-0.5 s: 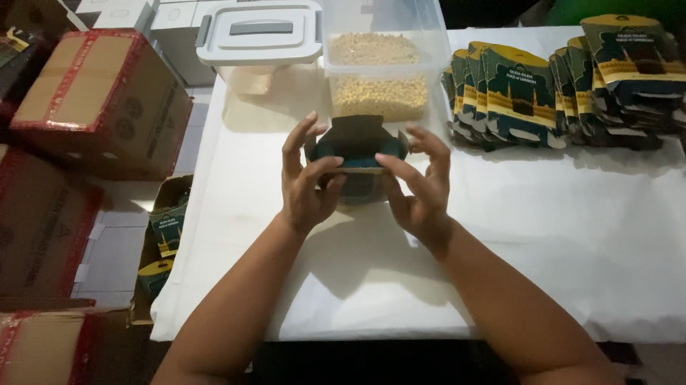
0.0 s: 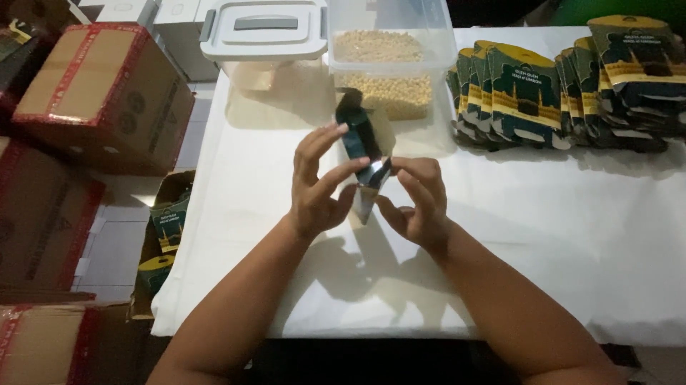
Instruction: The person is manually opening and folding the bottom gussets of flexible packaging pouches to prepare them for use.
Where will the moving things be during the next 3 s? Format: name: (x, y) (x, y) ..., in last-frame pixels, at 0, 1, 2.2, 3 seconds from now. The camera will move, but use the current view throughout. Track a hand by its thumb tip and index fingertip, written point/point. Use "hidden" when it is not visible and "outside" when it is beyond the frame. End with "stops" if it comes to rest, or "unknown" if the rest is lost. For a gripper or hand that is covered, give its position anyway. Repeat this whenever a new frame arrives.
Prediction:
dark green packaging pouch: (362, 153) (364, 146) (395, 151) (373, 150)
left hand: (363, 181)/(368, 163) (365, 187)/(362, 179) (384, 193)/(384, 175) (383, 192)/(369, 182)
right hand: (377, 198)/(397, 175) (364, 186)/(367, 178) (387, 173)/(384, 172) (380, 188)/(383, 181)

